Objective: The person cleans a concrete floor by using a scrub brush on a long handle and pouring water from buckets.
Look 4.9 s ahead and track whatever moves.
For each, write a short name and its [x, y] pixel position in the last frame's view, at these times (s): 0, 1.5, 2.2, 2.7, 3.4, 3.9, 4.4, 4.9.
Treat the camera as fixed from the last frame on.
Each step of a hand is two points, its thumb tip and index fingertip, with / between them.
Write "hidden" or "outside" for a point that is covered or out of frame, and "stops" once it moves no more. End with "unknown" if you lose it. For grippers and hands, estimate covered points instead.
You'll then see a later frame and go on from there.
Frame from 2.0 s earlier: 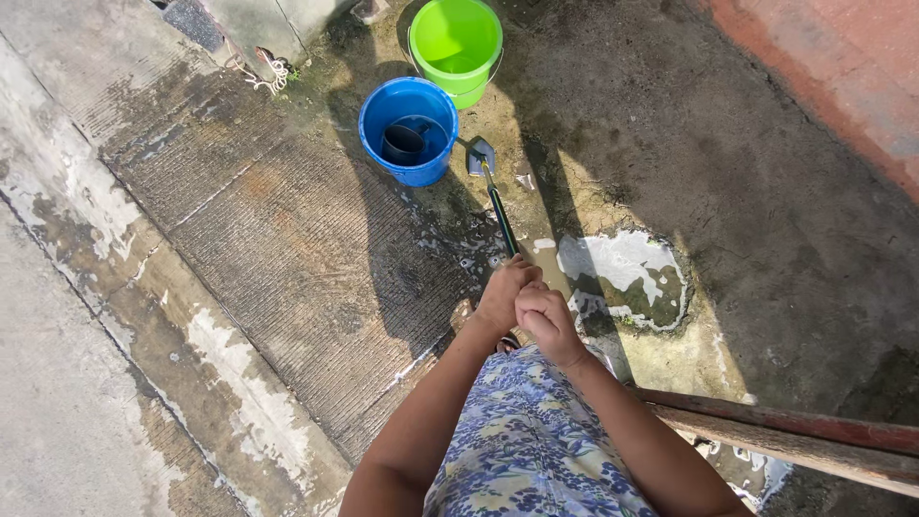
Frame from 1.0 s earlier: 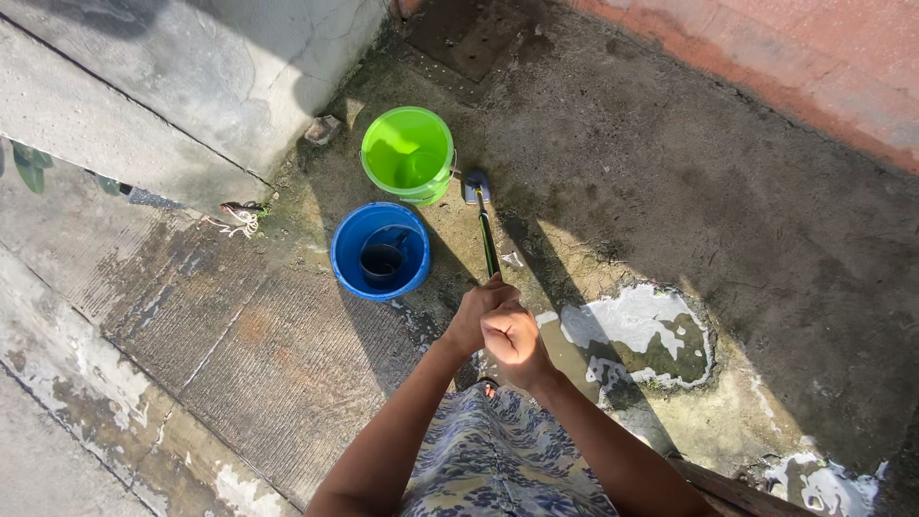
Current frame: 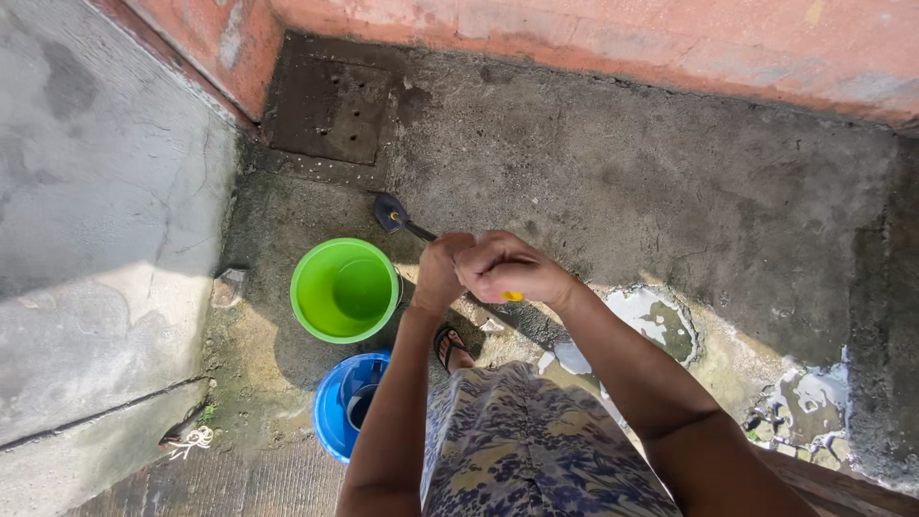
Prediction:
long-handled scrub brush: [421, 233] [386, 117] [250, 167] [287, 116] [299, 57] [402, 104] [507, 266] [345, 321]
left hand: [479, 257]/[468, 258] [450, 104]/[437, 102] [288, 102]/[304, 124] [344, 74]/[358, 97] [356, 52]/[363, 69] [427, 87]/[447, 111] [475, 242]/[494, 248] [340, 305]/[343, 323]
right hand: [493, 293]/[507, 297] [472, 35]/[479, 37] [289, 61]/[299, 60] [375, 23]/[374, 19] outside [510, 47]/[501, 29] [594, 206]/[585, 197] [349, 301]/[348, 311]

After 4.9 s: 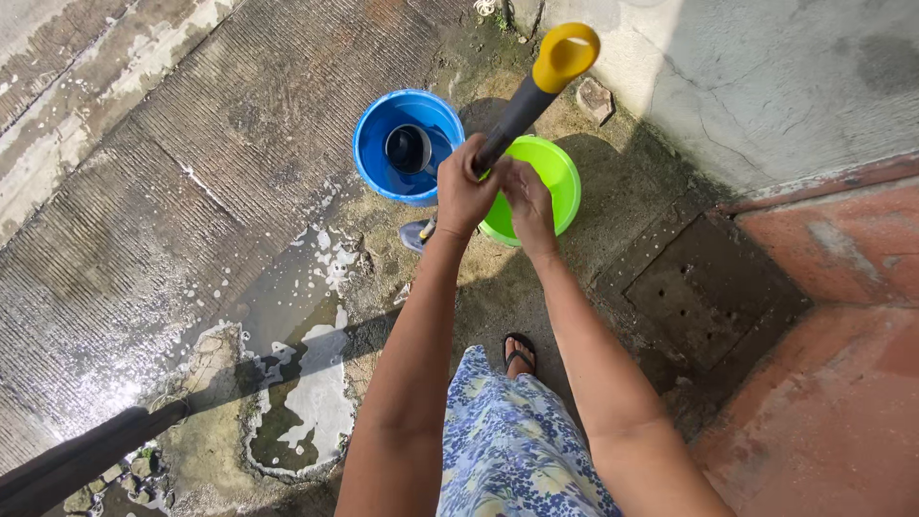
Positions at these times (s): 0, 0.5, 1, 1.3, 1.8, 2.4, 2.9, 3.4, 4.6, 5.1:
long-handled scrub brush: [485, 158] [520, 167] [534, 156] [574, 203] [612, 321] [605, 320] [521, 190] [331, 167] [328, 139] [348, 162]
green plastic bucket: [543, 191] [543, 191] [539, 197] [554, 200] [644, 296] [638, 365] [619, 361] stops
blue plastic bucket: [408, 146] [408, 146] [408, 146] [408, 146] [408, 146] [408, 146] [408, 146] [408, 146] [431, 165] [513, 208]
left hand: [504, 163]/[485, 154] [534, 166]/[517, 168] [555, 151]/[539, 150] [577, 209]/[569, 201] [602, 320]/[597, 308] [595, 320]/[592, 311] [520, 194]/[517, 193] [352, 144]/[355, 173] [292, 129]/[292, 149] [315, 148]/[316, 169]
right hand: [504, 176]/[496, 172] [496, 246]/[501, 231] [500, 251]/[502, 240] [515, 258]/[521, 252] [565, 314]/[568, 316] [571, 343]/[578, 350] [517, 227]/[523, 221] [429, 226]/[427, 218] [461, 220]/[462, 224] [526, 266]/[527, 268]

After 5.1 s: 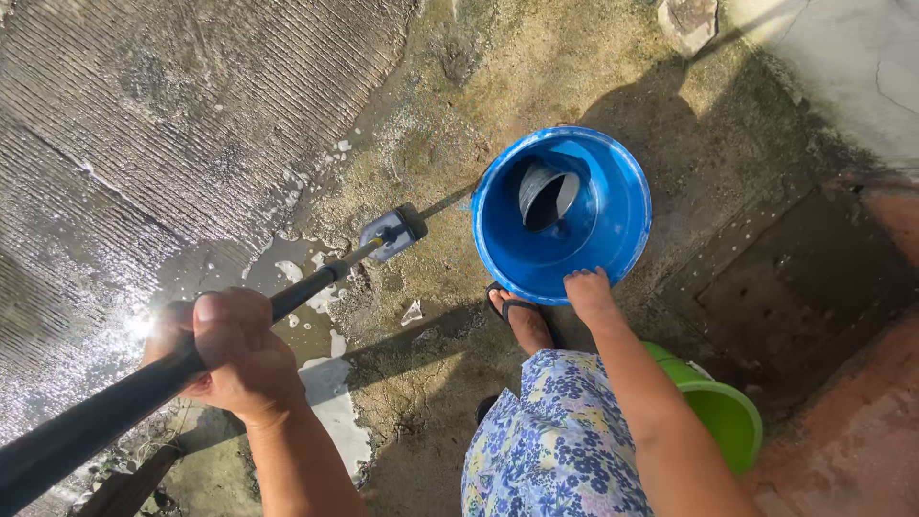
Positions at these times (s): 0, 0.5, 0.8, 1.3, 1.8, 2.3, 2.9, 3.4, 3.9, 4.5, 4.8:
long-handled scrub brush: [287, 300] [457, 309] [627, 302] [637, 257] [648, 262] [639, 285] [527, 307] [479, 361] [429, 467] [397, 510] [365, 491]
blue plastic bucket: [560, 215] [648, 284] [645, 288] stops
black water dipper: [547, 197] [547, 197] [547, 197] [547, 197] [606, 249] [598, 274] [643, 267] [735, 174] [573, 290] [544, 294] [494, 212]
left hand: [206, 299]/[219, 341] [379, 328]/[369, 369] [609, 261]/[574, 307] [656, 191]/[618, 218] [661, 218]/[614, 239] [641, 237]/[604, 264] [608, 266]/[592, 287] [545, 317]/[543, 307] [484, 410]/[481, 402] [424, 446]/[425, 447] [392, 433]/[396, 435]
right hand: [572, 283]/[572, 284] [619, 340]/[616, 341] [610, 341]/[607, 342] [602, 328]/[607, 315] [597, 291]/[611, 276] [598, 287]/[605, 297] [648, 298]/[654, 315] [705, 226]/[703, 247] [589, 316]/[596, 332] [547, 342]/[556, 354] [501, 312]/[511, 267]

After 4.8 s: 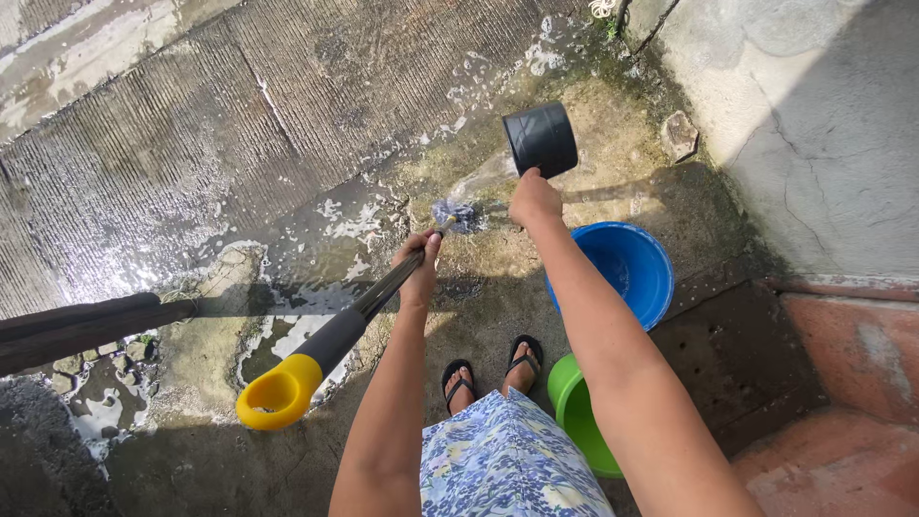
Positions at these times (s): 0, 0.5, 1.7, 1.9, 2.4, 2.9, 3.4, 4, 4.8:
long-handled scrub brush: [404, 270] [447, 262] [515, 283] [511, 327] [515, 314] [535, 310] [556, 327] [550, 253] [537, 233]
black water dipper: [540, 139] [631, 223] [618, 316] stops
left hand: [437, 236]/[437, 244] [481, 236]/[476, 236] [566, 341]/[570, 287] [564, 407]/[566, 383] [551, 408]/[547, 398] [567, 378]/[554, 368] [573, 402]/[561, 388] [569, 319]/[568, 304] [558, 310]/[549, 303]
right hand: [523, 200]/[537, 179] [601, 240]/[597, 251] [540, 388]/[542, 382] [518, 475]/[524, 484] [495, 456]/[503, 466] [523, 433]/[536, 447] [543, 463]/[556, 474] [538, 342]/[553, 353] [522, 332]/[527, 338]

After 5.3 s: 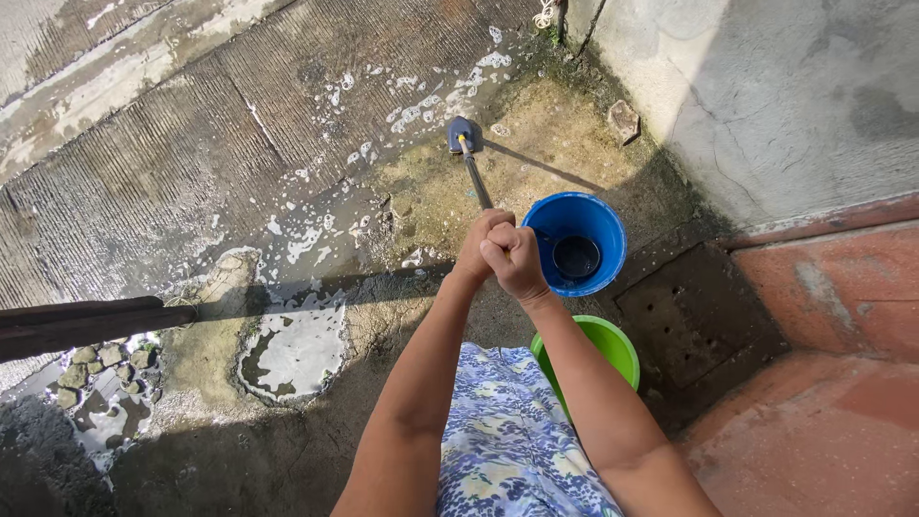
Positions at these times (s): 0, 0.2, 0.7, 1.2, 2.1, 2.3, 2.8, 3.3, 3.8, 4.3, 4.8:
long-handled scrub brush: [477, 182] [480, 218] [470, 234] [485, 212] [471, 240] [459, 235] [434, 221] [442, 222] [455, 231] [443, 239] [420, 242]
left hand: [516, 235]/[511, 228] [520, 273]/[516, 264] [509, 285]/[501, 282] [526, 275]/[518, 267] [519, 307]/[515, 297] [515, 298]/[510, 290] [490, 272]/[479, 271] [499, 273]/[488, 275] [507, 289]/[499, 286] [499, 296]/[493, 290] [476, 293]/[467, 291]
right hand: [485, 241]/[500, 254] [495, 282]/[510, 296] [482, 301]/[493, 311] [489, 296]/[504, 300] [488, 336]/[500, 343] [477, 315]/[472, 318] [440, 280]/[459, 298] [447, 278]/[467, 298] [463, 289]/[480, 308] [454, 296]/[474, 315] [424, 299]/[443, 313]

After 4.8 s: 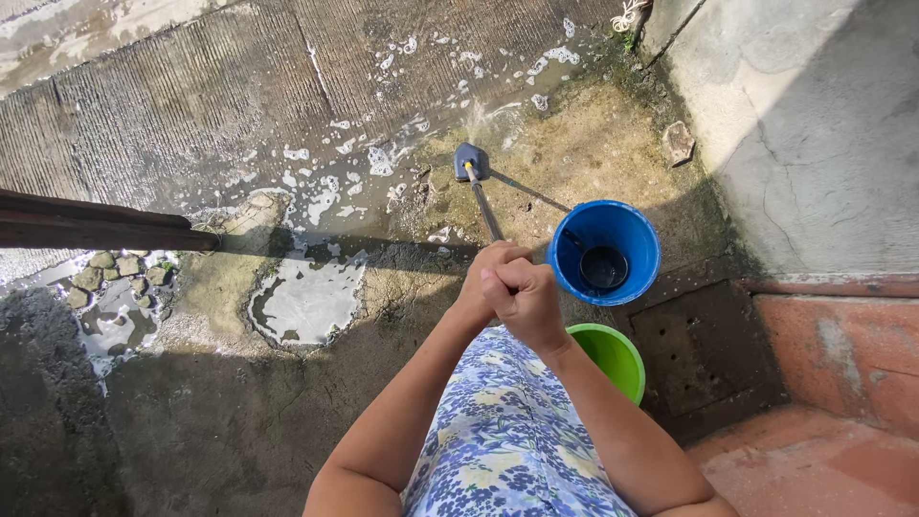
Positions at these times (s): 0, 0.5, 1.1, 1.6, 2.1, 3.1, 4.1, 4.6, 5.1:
long-handled scrub brush: [487, 213] [467, 189] [451, 187] [432, 182] [426, 210] [483, 222] [493, 267] [434, 277] [411, 275]
left hand: [526, 275]/[517, 271] [504, 249]/[496, 248] [495, 243]/[490, 243] [480, 245]/[475, 245] [475, 264]/[469, 262] [540, 292]/[524, 289] [530, 344]/[522, 335] [474, 353]/[464, 345] [457, 359]/[446, 352]
right hand: [488, 268]/[500, 286] [463, 248]/[476, 265] [451, 247]/[464, 259] [434, 250]/[447, 259] [432, 286]/[448, 297] [501, 298]/[505, 305] [501, 365]/[504, 369] [421, 376]/[433, 385] [397, 379]/[405, 384]

